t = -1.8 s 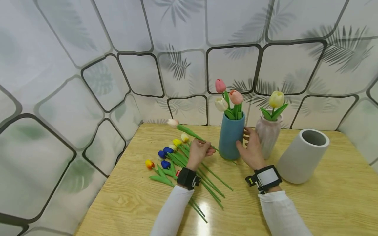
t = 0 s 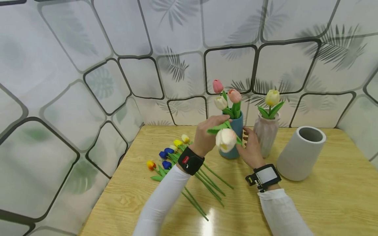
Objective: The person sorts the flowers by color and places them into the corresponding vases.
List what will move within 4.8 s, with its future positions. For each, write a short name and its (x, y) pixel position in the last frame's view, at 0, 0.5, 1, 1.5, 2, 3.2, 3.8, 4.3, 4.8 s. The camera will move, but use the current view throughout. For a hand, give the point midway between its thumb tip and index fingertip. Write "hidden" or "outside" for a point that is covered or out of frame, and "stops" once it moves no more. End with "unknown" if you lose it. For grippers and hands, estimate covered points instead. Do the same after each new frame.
pale pink-white tulip: (226, 131) (227, 93) (228, 100) (232, 113) stops
cream and yellow tulip: (206, 166) (206, 166) (206, 166) (206, 166) (206, 166) (200, 160) (206, 159) (215, 155) (217, 151)
left hand: (229, 121) (230, 105) (229, 114) (218, 115) (206, 138) (203, 162) (211, 163) (221, 156) (226, 153)
right hand: (240, 134) (241, 133) (241, 134) (241, 135) (241, 138) (257, 138) stops

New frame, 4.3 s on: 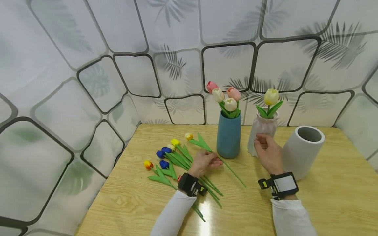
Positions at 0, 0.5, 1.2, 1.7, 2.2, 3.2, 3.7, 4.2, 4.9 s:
cream and yellow tulip: (213, 155) (214, 150) (227, 168) (244, 176) (250, 139) (268, 103) (266, 111) stops
left hand: (219, 156) (224, 153) (238, 159) (250, 150) (259, 121) (263, 110) (260, 120) (234, 143) (195, 162)
right hand: (256, 138) (256, 137) (256, 137) (263, 133) (267, 130) stops

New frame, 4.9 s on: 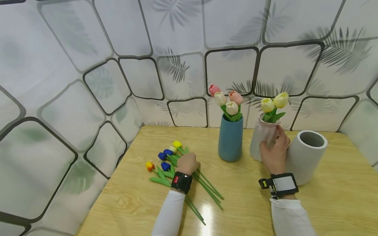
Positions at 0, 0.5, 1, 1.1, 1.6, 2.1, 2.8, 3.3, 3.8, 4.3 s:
bright yellow tulip: (193, 163) (197, 165) (203, 160) (203, 159) (205, 155) (213, 152) (229, 165) (243, 174) (244, 139) (254, 99)
left hand: (196, 164) (200, 169) (205, 163) (206, 161) (211, 158) (218, 154) (241, 164) (249, 163) (255, 131) (257, 105)

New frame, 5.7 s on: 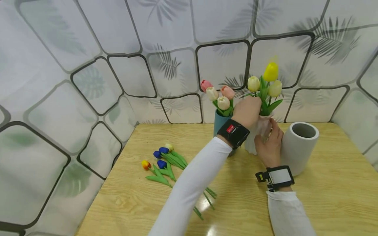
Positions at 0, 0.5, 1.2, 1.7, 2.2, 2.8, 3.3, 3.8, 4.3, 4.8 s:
bright yellow tulip: (265, 94) (257, 105) stops
blue tulip: (177, 166) (177, 166) (177, 166) (177, 166) (179, 164) (185, 160) (185, 159) (188, 150) (192, 148) (203, 156)
blue tulip: (182, 164) (182, 164) (182, 164) (182, 164) (180, 160) (186, 157) (187, 153) (188, 154) (184, 157) (184, 157)
left hand: (260, 111) (252, 122) (219, 150) (192, 169) (193, 170) (191, 166) (188, 161) (194, 151) (202, 149) (219, 154)

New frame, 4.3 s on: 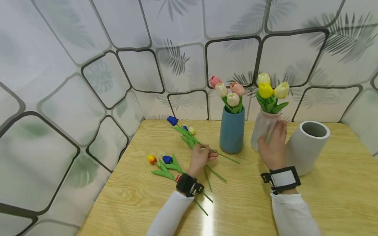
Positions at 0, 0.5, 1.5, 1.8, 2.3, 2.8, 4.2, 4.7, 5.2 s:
blue tulip: (200, 144) (211, 152) (277, 169) (301, 163) (326, 132) (333, 132) stops
left hand: (209, 146) (226, 152) (281, 146) (302, 139) (314, 132) (314, 131) (219, 142) (192, 159) (196, 162)
right hand: (271, 127) (268, 135) (315, 141) (312, 139) (307, 139) (307, 140) (308, 140) stops

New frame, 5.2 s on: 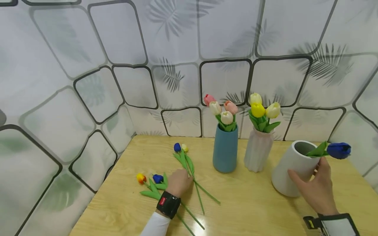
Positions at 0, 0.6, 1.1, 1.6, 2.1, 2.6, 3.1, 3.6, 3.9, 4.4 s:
blue tulip: (189, 173) (189, 178) (185, 174) (185, 162) (193, 158) (227, 188) (258, 195) (281, 191) (293, 169) (311, 144)
left hand: (188, 179) (189, 180) (185, 181) (191, 164) (208, 162) (231, 174) (266, 166) (293, 163) (297, 153) (301, 145)

